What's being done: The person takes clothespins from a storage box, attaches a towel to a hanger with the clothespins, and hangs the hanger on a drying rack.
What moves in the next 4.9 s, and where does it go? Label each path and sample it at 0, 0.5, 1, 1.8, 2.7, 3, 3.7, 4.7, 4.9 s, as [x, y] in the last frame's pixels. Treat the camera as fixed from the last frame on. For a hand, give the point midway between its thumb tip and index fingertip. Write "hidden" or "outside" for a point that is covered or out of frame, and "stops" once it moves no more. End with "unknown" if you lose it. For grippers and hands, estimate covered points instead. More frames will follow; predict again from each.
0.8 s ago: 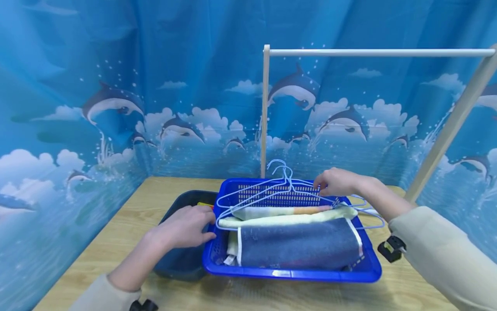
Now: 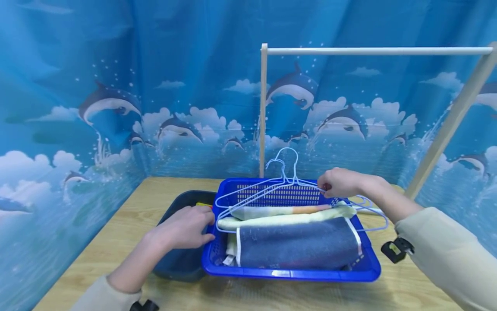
light blue wire hanger: [295, 182] [297, 182] [295, 182] [296, 187] [299, 178] [301, 178] [315, 153] [312, 129] [314, 129]
dark blue towel: [297, 244] [297, 244] [297, 244] [297, 244] [298, 244] [298, 244] [306, 234] [304, 225] [306, 225]
left hand: [211, 236] [212, 237] [211, 236] [211, 237] [212, 236] [212, 236] [211, 237] [204, 222] [197, 213]
right hand: [326, 196] [326, 196] [329, 196] [333, 200] [343, 197] [345, 197] [356, 175] [360, 147] [360, 145]

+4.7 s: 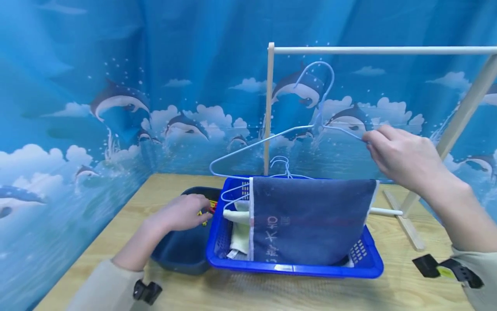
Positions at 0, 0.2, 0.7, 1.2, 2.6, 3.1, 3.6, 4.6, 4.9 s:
light blue wire hanger: [318, 127] [319, 126] [323, 127] [325, 129] [320, 135] [320, 136] [325, 134] stops
yellow clothespin: [213, 204] [213, 204] [213, 204] hidden hidden hidden [200, 204] [201, 183] [201, 176]
left hand: [209, 217] [202, 208] [210, 195] [213, 203] [208, 206] [206, 204] [205, 198] [202, 181] [200, 175]
right hand: [365, 145] [366, 143] [370, 144] [371, 147] [369, 152] [371, 153] [376, 151] stops

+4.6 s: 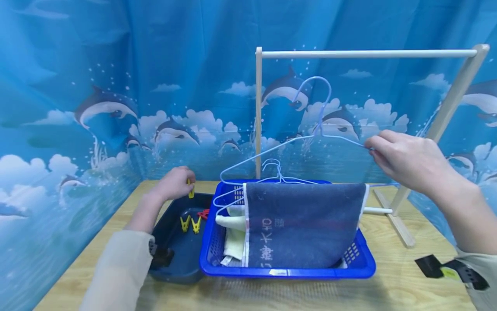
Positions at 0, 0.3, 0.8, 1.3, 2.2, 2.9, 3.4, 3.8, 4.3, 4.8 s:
light blue wire hanger: [318, 136] [317, 137] [317, 138] [314, 139] [315, 140] [311, 140] stops
yellow clothespin: [191, 189] [189, 183] [193, 183] [212, 185] [256, 191] [291, 186] [317, 183] hidden hidden hidden
left hand: [193, 187] [190, 181] [194, 183] [211, 187] [258, 194] [287, 195] [320, 189] [327, 189] [336, 188] [349, 192]
right hand: [368, 151] [367, 153] [367, 154] [363, 155] [362, 155] [360, 156] stops

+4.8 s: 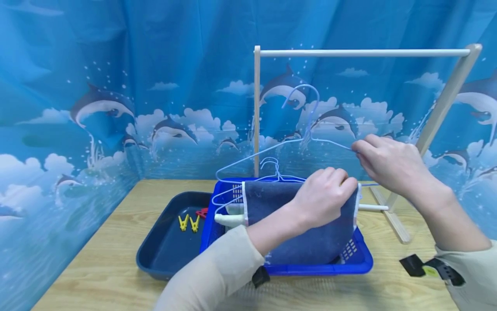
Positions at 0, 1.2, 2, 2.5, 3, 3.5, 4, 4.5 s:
left hand: [347, 189] [356, 190] [351, 189] [350, 189] [352, 189] [342, 191] [323, 185] [290, 184]

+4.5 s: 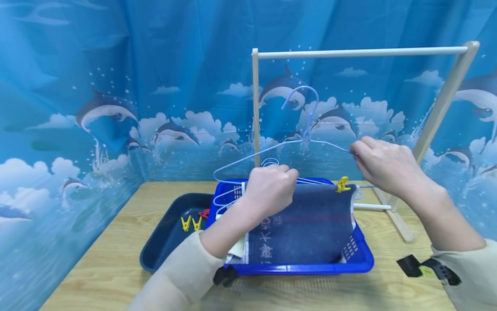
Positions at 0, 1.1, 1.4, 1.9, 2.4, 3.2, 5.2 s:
left hand: [289, 183] [208, 168] [190, 175] [187, 187] [204, 197] [209, 203] unknown

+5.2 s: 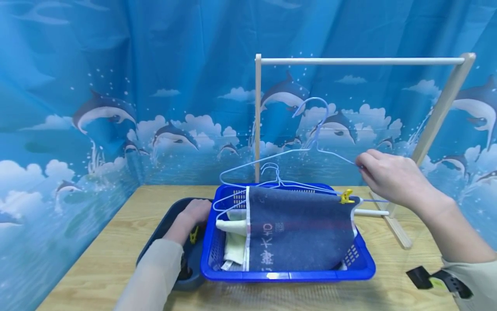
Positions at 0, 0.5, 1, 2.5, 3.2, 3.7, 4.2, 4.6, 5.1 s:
red clothespin: hidden hidden hidden [194, 187] [191, 181] [199, 182] [208, 184] [216, 186] [233, 186]

